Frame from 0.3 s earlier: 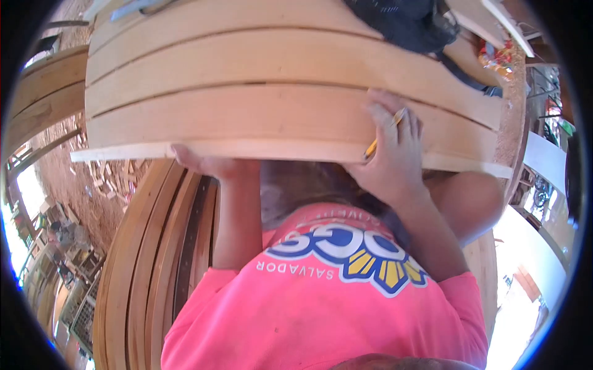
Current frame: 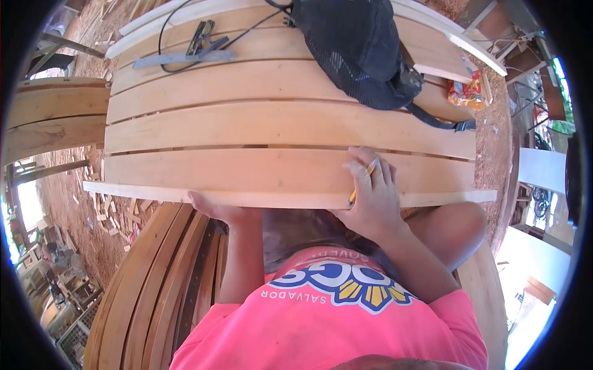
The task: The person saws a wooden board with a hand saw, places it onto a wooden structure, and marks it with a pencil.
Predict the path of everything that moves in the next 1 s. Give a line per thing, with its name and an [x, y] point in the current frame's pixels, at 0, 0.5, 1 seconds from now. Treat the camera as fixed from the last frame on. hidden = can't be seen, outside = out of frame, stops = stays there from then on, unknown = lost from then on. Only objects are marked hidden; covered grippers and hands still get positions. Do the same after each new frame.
long thin pale wooden strip: [289, 200] [267, 201] [263, 202]

